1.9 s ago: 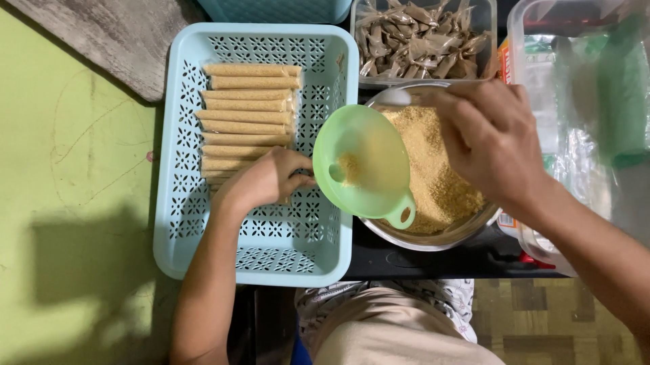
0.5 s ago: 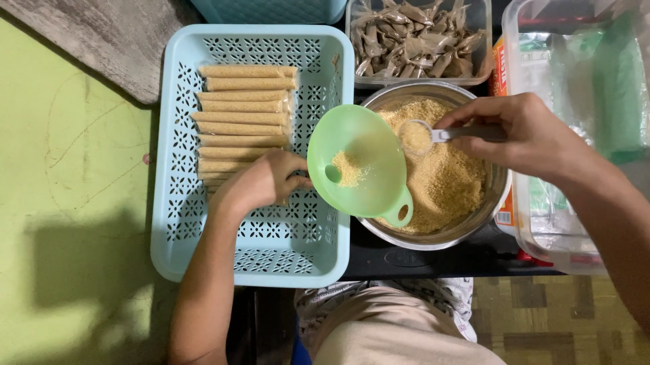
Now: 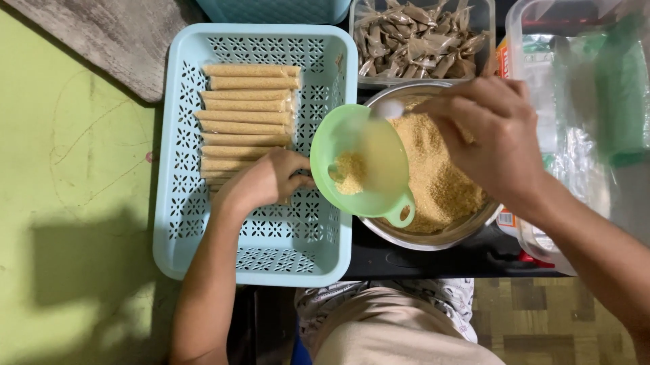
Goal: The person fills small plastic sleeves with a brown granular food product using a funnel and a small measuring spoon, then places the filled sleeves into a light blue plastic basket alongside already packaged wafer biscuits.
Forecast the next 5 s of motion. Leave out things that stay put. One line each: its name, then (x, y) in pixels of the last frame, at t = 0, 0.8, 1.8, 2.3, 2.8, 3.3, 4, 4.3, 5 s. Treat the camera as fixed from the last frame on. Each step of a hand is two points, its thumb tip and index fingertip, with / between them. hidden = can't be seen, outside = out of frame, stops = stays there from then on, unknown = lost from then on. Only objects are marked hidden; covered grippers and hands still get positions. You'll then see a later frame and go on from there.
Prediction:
green plastic funnel: (361, 162) (361, 162) (361, 162) (361, 162) (361, 163) (353, 156) (366, 116) (352, 131) (341, 149)
small measuring spoon: (408, 107) (441, 139) (434, 125) (402, 115) (436, 145) (443, 148) stops
left hand: (303, 185)/(320, 187) (304, 185)/(322, 184) (303, 185)/(325, 182) (305, 187)/(321, 186) (300, 186)/(320, 186) (306, 177)/(314, 172) (330, 162)/(338, 124) (322, 164)/(334, 128) (323, 164)/(340, 136)
right hand: (430, 107)/(423, 111) (453, 144)/(446, 135) (456, 134)/(440, 119) (430, 118)/(419, 119) (443, 150)/(433, 132) (416, 175)/(406, 189) (456, 107)/(443, 47) (439, 111)/(412, 50) (411, 115)/(385, 73)

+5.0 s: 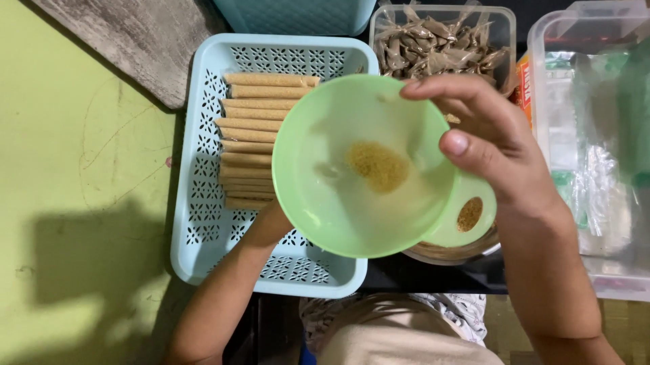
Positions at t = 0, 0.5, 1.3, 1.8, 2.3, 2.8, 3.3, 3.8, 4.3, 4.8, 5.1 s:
green plastic funnel: (367, 165) (409, 118) (390, 163) (379, 150) (286, 83) (300, 73) (302, 68) (301, 68) (334, 90) (436, 127) (458, 143)
clear plastic sleeve of brown granules: hidden hidden hidden hidden (334, 157) (332, 164) (331, 180) (331, 183) (338, 194) (331, 216) (333, 215)
left hand: (344, 178)/(362, 151) (363, 182)/(377, 159) (354, 177)/(362, 168) (353, 174)/(361, 158) (333, 154)/(335, 144) (337, 155)/(333, 165) (336, 155)/(329, 132) (339, 156)/(330, 146) (346, 159)/(349, 150) (370, 183)/(372, 164) (370, 186)/(373, 178)
right hand: (448, 139)/(421, 95) (511, 82)/(468, 49) (467, 128)/(446, 94) (467, 104)/(433, 83) (344, 196)/(329, 170) (347, 205)/(329, 187) (349, 201)/(331, 181) (349, 197)/(333, 182) (399, 155)/(403, 120) (512, 163)/(499, 150) (511, 150)/(517, 138)

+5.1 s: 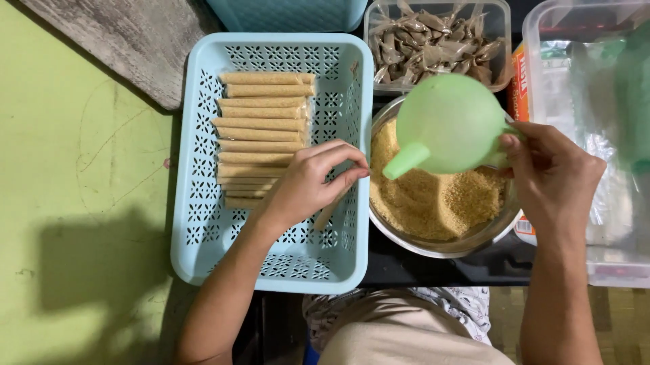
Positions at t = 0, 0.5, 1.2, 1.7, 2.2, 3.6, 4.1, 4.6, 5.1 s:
green plastic funnel: (449, 126) (443, 153) stops
clear plastic sleeve of brown granules: (330, 207) (337, 181) (333, 178) (348, 151) (337, 145) (322, 168) (335, 168) (335, 146) (346, 159)
left hand: (366, 177)/(368, 169) (349, 155)/(349, 147) (346, 151)/(346, 146) (344, 173)/(350, 161) (347, 180)/(351, 160) (344, 201)/(325, 113) (347, 201)/(335, 118) (349, 202)/(336, 123) (350, 200)/(337, 124)
right hand: (505, 136)/(511, 124) (498, 138)/(503, 120) (355, 181)/(339, 158) (377, 167)/(355, 142) (365, 159)/(343, 130) (349, 170)/(329, 162) (345, 179)/(328, 157) (370, 187)/(341, 133) (363, 177)/(344, 142)

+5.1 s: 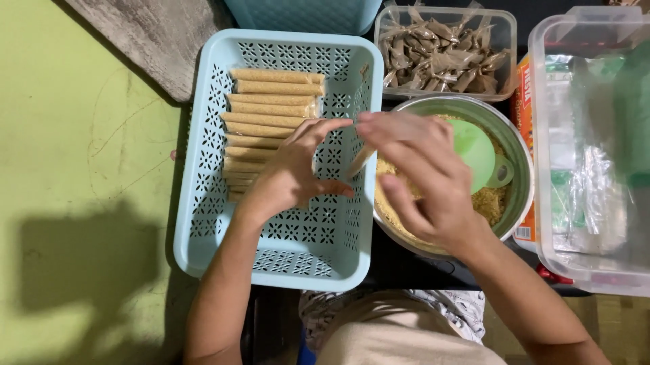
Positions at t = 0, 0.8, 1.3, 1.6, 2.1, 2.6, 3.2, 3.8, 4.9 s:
clear plastic sleeve of brown granules: (364, 154) (353, 154) (350, 143) (351, 143) (354, 147) (366, 150) (353, 152) (355, 148) (359, 147)
left hand: (359, 198)/(349, 122) (356, 192)/(353, 146) (356, 195)/(348, 127) (355, 194)/(347, 127) (357, 195)/(350, 130) (355, 198)/(351, 131) (356, 196)/(351, 131) (354, 178)/(357, 129) (357, 183)/(333, 95)
right hand: (380, 172)/(361, 138) (373, 162)/(354, 147) (370, 156)/(353, 133) (368, 170)/(342, 154) (381, 158)/(358, 141) (394, 166)/(382, 135) (364, 171)/(346, 151) (370, 167)/(347, 150) (386, 156)/(368, 131)

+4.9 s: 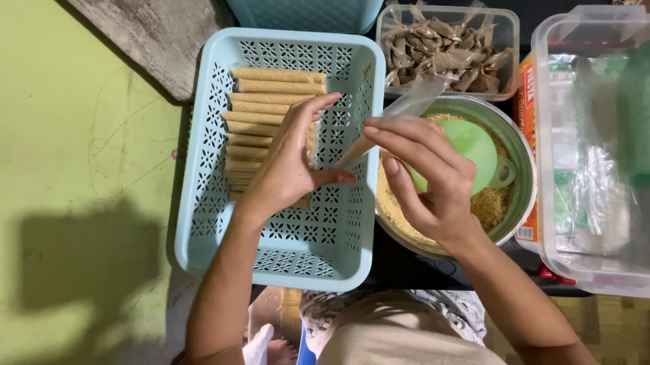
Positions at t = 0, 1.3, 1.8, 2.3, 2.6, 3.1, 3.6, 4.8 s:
clear plastic sleeve of brown granules: (361, 148) (365, 148) (361, 152) (369, 143) (367, 140) (360, 134) (349, 132) (373, 146)
left hand: (358, 184)/(335, 96) (361, 184)/(341, 101) (355, 180)/(363, 134) (360, 163)/(361, 138) (357, 157)/(355, 132) (358, 153)/(354, 129) (351, 146)/(344, 120) (365, 168)/(361, 141)
right hand: (388, 156)/(370, 131) (385, 174)/(376, 141) (374, 172)/(358, 148) (404, 152)/(404, 108) (390, 152)/(380, 118) (382, 157)/(369, 125) (376, 151)/(356, 130) (375, 146)/(379, 121)

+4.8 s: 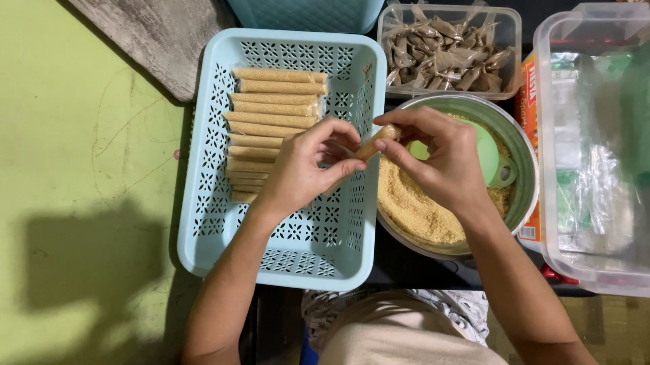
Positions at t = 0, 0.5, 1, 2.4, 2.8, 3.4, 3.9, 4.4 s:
clear plastic sleeve of brown granules: (374, 145) (369, 137) (295, 144) (290, 182) (273, 164) stops
left hand: (365, 166)/(362, 139) (339, 162)/(347, 141) (275, 144)/(289, 135) (299, 143)/(295, 152) (396, 180)/(409, 170) (425, 237)/(405, 230) (420, 222)/(422, 211) (418, 220)/(422, 207)
right hand: (376, 145)/(379, 119) (394, 129)/(399, 107) (323, 151)/(316, 140) (317, 184)/(318, 188) (464, 166)/(470, 171) (553, 165)/(552, 143) (604, 139)/(601, 140) (613, 138)/(621, 165)

